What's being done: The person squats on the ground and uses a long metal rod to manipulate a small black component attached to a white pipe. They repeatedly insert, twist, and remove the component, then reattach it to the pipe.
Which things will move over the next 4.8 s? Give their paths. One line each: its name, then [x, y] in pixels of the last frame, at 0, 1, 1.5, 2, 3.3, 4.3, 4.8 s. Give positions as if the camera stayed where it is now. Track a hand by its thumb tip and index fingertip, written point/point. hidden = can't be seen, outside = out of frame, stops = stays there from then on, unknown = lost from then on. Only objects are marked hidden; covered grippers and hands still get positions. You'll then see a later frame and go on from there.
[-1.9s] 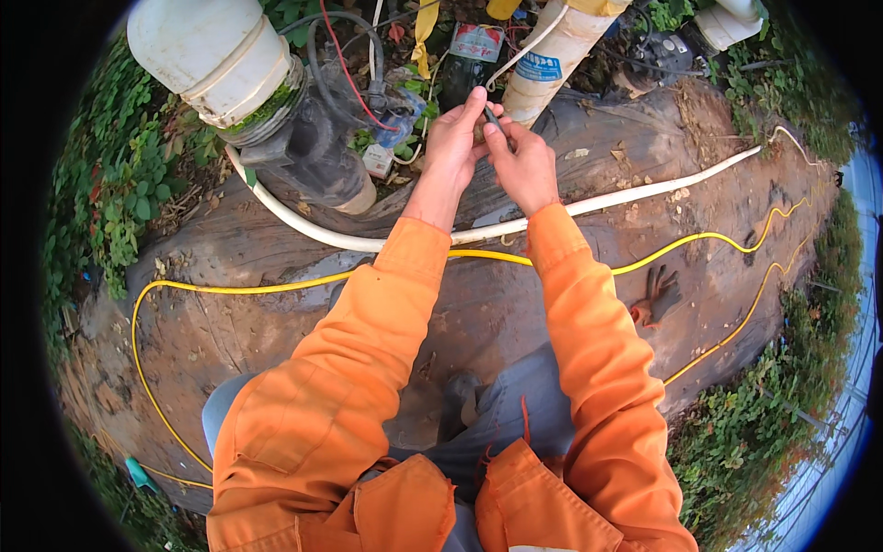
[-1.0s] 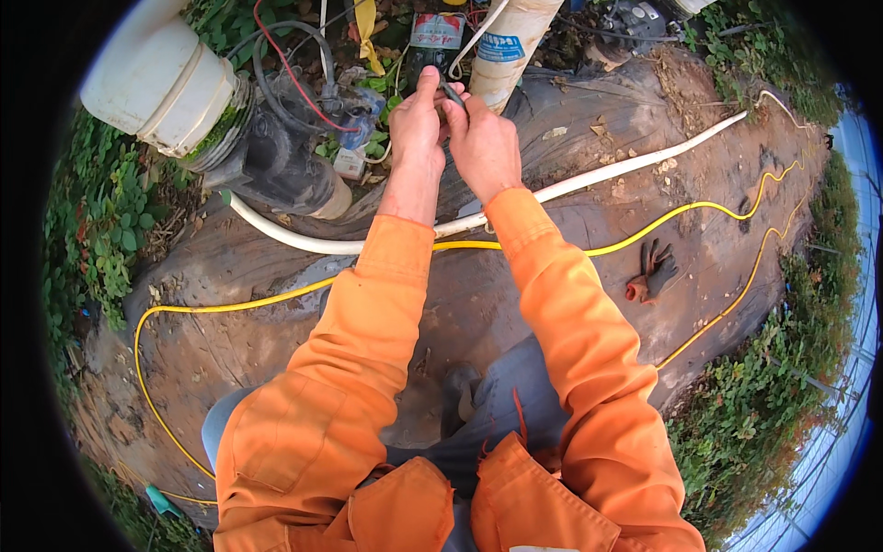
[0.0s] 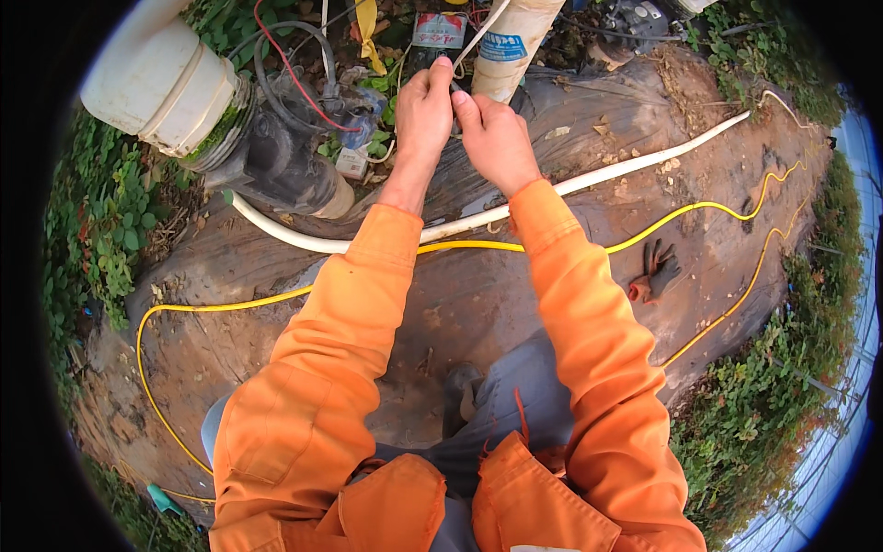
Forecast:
long metal spray rod with green handle: [457, 91] [427, 144] [437, 161] [448, 179] [476, 227] stops
open tin can with red and white label: [437, 39] [437, 39] [437, 39] [437, 39] [437, 39] [415, 72] [409, 61]
left hand: [441, 58]/[447, 94] [390, 128]/[389, 117] [400, 104]/[416, 89] [383, 90]/[383, 73] [407, 88]/[422, 84] [436, 184]/[443, 185] [443, 199]/[451, 200]
right hand: [456, 97]/[464, 118] [392, 79]/[392, 84] [394, 81]/[385, 76] [410, 86]/[409, 71] [430, 84]/[433, 85] [430, 93]/[418, 83] [425, 79]/[412, 71]

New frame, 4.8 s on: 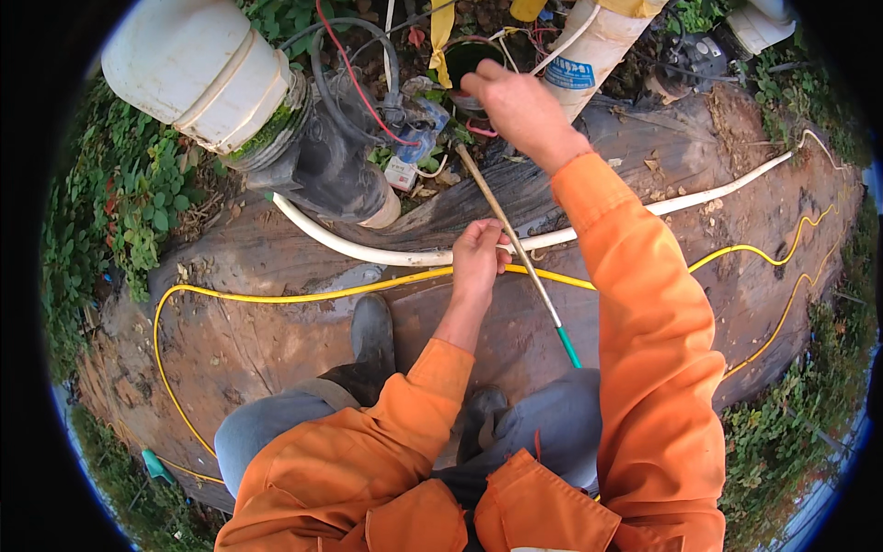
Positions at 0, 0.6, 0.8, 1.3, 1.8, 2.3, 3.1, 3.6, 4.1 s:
long metal spray rod with green handle: [521, 257] [521, 257] [521, 257] [521, 257] [521, 257] [521, 257] [516, 291] [503, 319] [564, 380]
open tin can with red and white label: [475, 77] [482, 98] [482, 106] stops
left hand: [494, 224]/[502, 226] [499, 228]/[504, 232] [493, 227]/[499, 229] [479, 217]/[488, 215] [478, 212]/[486, 210] [479, 213]/[487, 211] [469, 237]/[478, 241] [471, 378]/[472, 380] [492, 457]/[492, 459]
right hand: [490, 99]/[478, 89] [499, 142]/[488, 127] [503, 133]/[494, 105] [520, 132]/[517, 120] [463, 93]/[456, 88] [470, 95]/[464, 93] [577, 406]/[590, 393] [582, 435]/[585, 428] [605, 535]/[613, 531]

